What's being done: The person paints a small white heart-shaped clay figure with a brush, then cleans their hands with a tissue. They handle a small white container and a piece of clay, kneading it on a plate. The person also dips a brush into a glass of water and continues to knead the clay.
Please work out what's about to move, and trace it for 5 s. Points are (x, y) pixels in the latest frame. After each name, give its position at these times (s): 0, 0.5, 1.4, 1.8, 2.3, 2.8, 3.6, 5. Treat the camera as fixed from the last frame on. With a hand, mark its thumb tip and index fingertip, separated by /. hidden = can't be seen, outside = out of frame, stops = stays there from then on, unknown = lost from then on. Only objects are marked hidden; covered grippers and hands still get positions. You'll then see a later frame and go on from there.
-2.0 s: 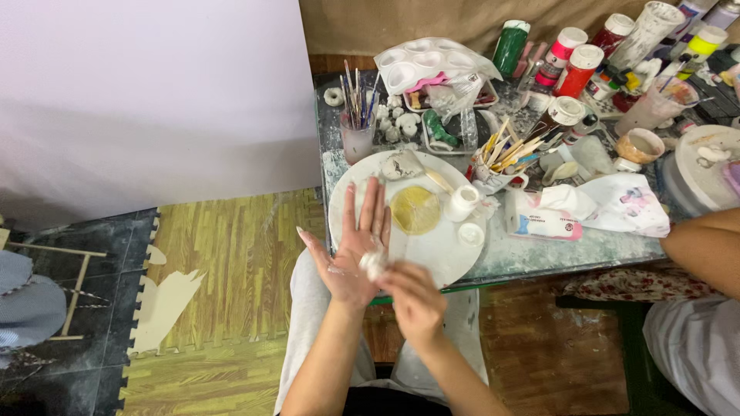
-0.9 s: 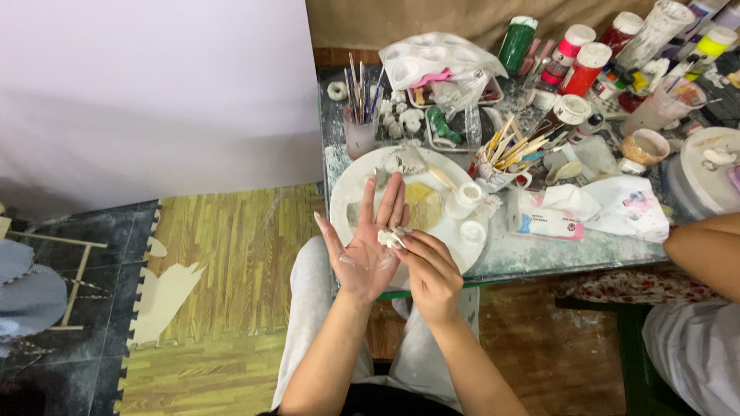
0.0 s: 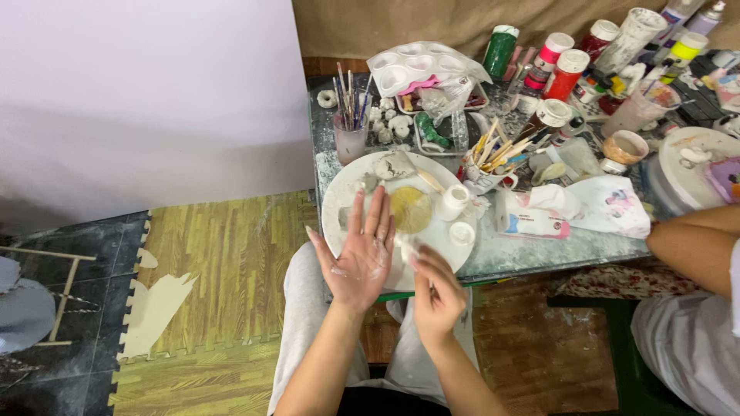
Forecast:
crumpled white tissue: (407, 246) (417, 219) (392, 253) (393, 250) (374, 278) (418, 260) (393, 251) (449, 273)
left hand: (307, 228)/(365, 187) (363, 244)/(406, 221) (387, 249)/(392, 240) (388, 244)/(395, 242) (314, 228)/(371, 192) (399, 260)/(411, 228) (387, 252)/(389, 237) (435, 273)/(439, 258)
right hand: (417, 268)/(412, 260) (427, 244)/(422, 232) (401, 271)/(404, 253) (408, 261)/(410, 251) (394, 294)/(378, 283) (421, 279)/(431, 265) (481, 221)/(488, 212) (454, 293)/(459, 280)

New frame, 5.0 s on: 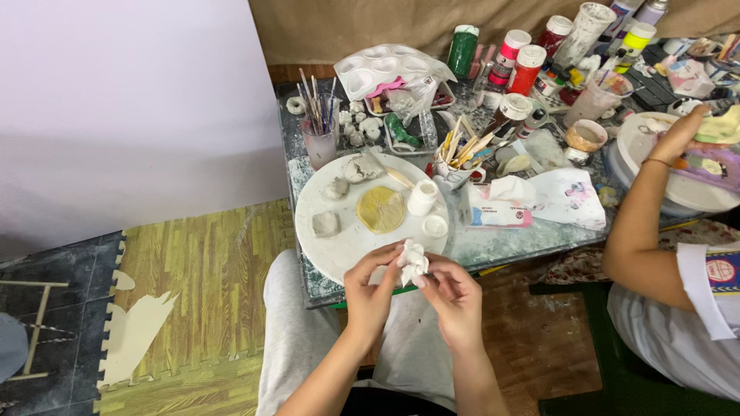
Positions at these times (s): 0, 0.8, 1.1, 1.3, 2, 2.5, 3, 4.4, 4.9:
crumpled white tissue: (412, 262) (400, 272) (408, 269) (416, 278) (457, 220) (457, 210) (457, 210) hidden hidden
small white bottle: (422, 198) (422, 198) (422, 198) (422, 198) (422, 198) (422, 198) (424, 196) (376, 248) (375, 246)
white bottle cap: (434, 226) (434, 226) (434, 226) (434, 226) (434, 226) (434, 226) (445, 228) (395, 238) (393, 236)
left hand: (401, 264)/(403, 249) (394, 281)/(398, 260) (402, 286)/(402, 269) (409, 289)/(408, 274) (377, 253)/(376, 234) (379, 237)/(380, 218) (421, 217)/(409, 183) (381, 270)/(381, 234) (381, 267)/(378, 233)
right hand: (422, 283)/(425, 270) (414, 273)/(406, 260) (417, 276)/(415, 271) (424, 278)/(424, 272) (450, 234)/(451, 223) (430, 253)/(458, 221) (435, 247)/(469, 217) (419, 255)/(401, 234) (415, 254)/(394, 224)

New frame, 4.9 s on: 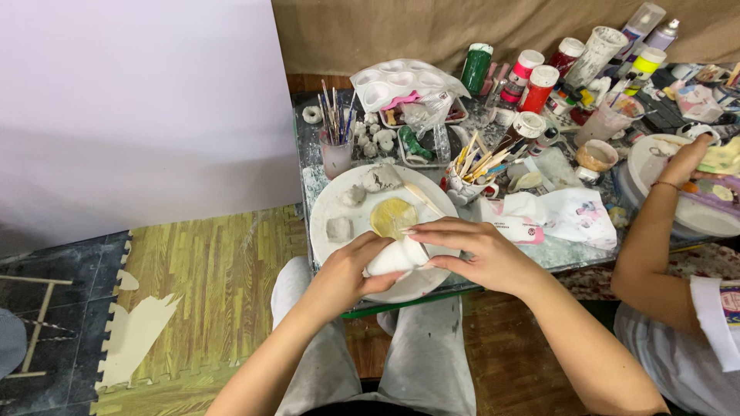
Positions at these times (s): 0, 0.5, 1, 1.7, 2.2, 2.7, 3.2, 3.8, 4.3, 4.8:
small white bottle: (393, 258) (395, 260) (396, 260) (399, 256) (404, 259) (399, 263) (407, 257) (415, 263) (405, 263) (401, 235)
white bottle cap: (416, 250) (421, 254) (423, 253) (427, 252) (432, 255) (429, 261) (432, 249) (442, 256) (426, 257) (410, 224)
left hand: (398, 279)/(395, 245) (396, 287)/(399, 258) (401, 283)/(389, 237) (395, 268)/(389, 246) (401, 284)/(395, 239) (389, 271)/(395, 244) (396, 276)/(397, 245) (408, 281)/(401, 248) (407, 287)/(406, 265) (402, 258)/(389, 231)
right hand: (433, 267)/(413, 236) (437, 275)/(417, 235) (432, 271)/(418, 232) (433, 271)/(425, 229) (430, 266)/(429, 238) (424, 281)/(430, 237) (443, 251)/(431, 224) (444, 263)/(436, 238) (427, 264)/(425, 237) (406, 235)/(416, 212)

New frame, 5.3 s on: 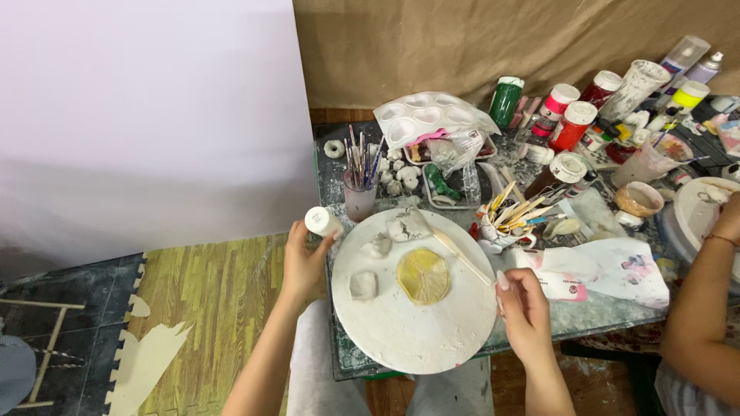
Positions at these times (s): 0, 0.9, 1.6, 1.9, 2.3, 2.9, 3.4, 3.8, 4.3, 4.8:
small white bottle: (324, 224) (336, 210) stops
white bottle cap: (317, 218) (335, 203) stops
large gray clay lump: (408, 226) (408, 226) (408, 226) (404, 218) (405, 218) (405, 303) (445, 315) (431, 313) (427, 319) (429, 306)
left hand: (332, 238)/(319, 219) (337, 261)/(336, 238) (369, 286)/(355, 254) (369, 287)/(353, 248) (364, 283)/(344, 247) (420, 300)/(409, 291) (471, 323)/(462, 279) (449, 308)/(455, 290) (445, 304)/(450, 285) (437, 296)/(419, 261)
right hand: (499, 286)/(500, 285) (495, 293)/(508, 285) (421, 254)/(433, 224) (403, 234)/(395, 195) (406, 236)/(404, 197) (408, 342)/(432, 286) (474, 299)/(455, 306) (454, 300)/(441, 292) (463, 288)/(439, 302) (456, 286)/(439, 292)

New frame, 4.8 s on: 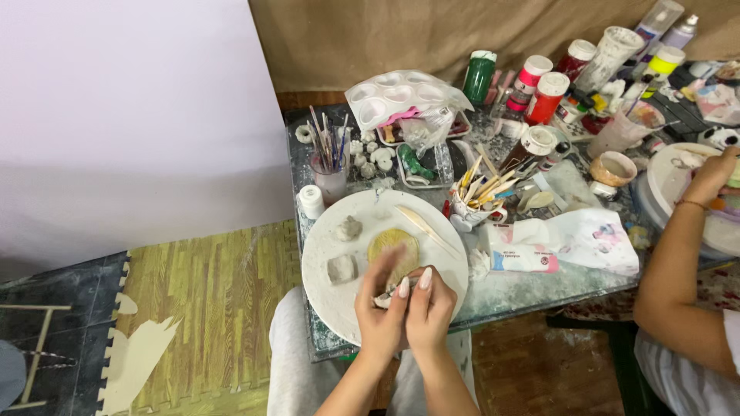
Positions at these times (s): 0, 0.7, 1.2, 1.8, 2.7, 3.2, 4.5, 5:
large gray clay lump: (399, 294) (401, 287) (406, 288) (404, 282) (408, 292) (434, 268) (427, 283) (426, 281)
left hand: (405, 284)/(386, 249) (386, 257)/(391, 235) (410, 275)/(414, 261) (408, 281)/(400, 274) (395, 273)/(389, 291) (395, 276)/(387, 280) (388, 256)/(378, 234) (391, 247)/(377, 228)
right hand: (423, 272)/(409, 280) (420, 267)/(407, 258) (439, 264)/(414, 262) (422, 254)/(418, 272) (416, 257)/(413, 273) (446, 242)/(439, 255) (417, 259)/(427, 264) (418, 260)/(426, 267)

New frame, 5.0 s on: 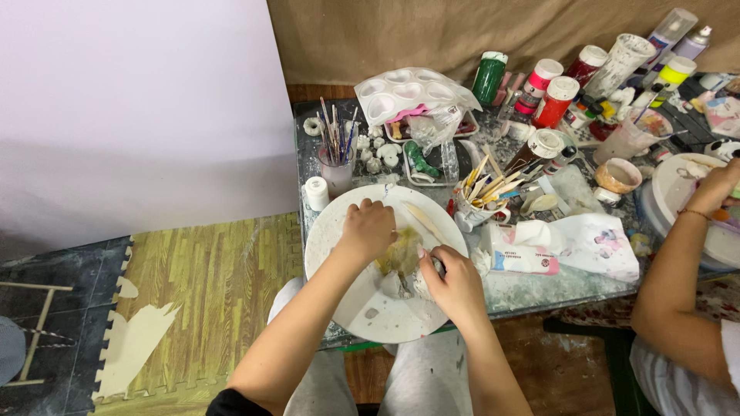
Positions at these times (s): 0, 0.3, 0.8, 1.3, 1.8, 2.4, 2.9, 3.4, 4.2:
small white bottle: (317, 193) (317, 193) (318, 184) (323, 197) (323, 197) (323, 197) (320, 191) (322, 164) (309, 171)
white bottle cap: (316, 186) (316, 186) (316, 186) (316, 186) (316, 186) (316, 186) (315, 181) (320, 155) (307, 163)
round yellow sponge: (400, 250) (391, 219) stops
clear water cup with paintbrushes: (338, 171) (338, 171) (338, 171) (333, 173) (339, 166) (341, 164) (350, 167) (384, 143) (412, 229)
left hand: (395, 240)/(382, 221) (387, 197)/(377, 186) (333, 182)/(314, 165) (317, 174)/(314, 148) (315, 166)/(311, 136) (315, 194)/(303, 159) (322, 206)/(315, 184) (327, 179)/(315, 163) (421, 269)/(383, 215)
right hand: (422, 254)/(429, 261) (420, 249)/(430, 260) (418, 243)/(429, 245) (351, 191)/(335, 147) (342, 187)/(330, 139) (338, 186)/(335, 144) (345, 188)/(347, 147) (380, 163)/(390, 118) (393, 251)/(405, 189)

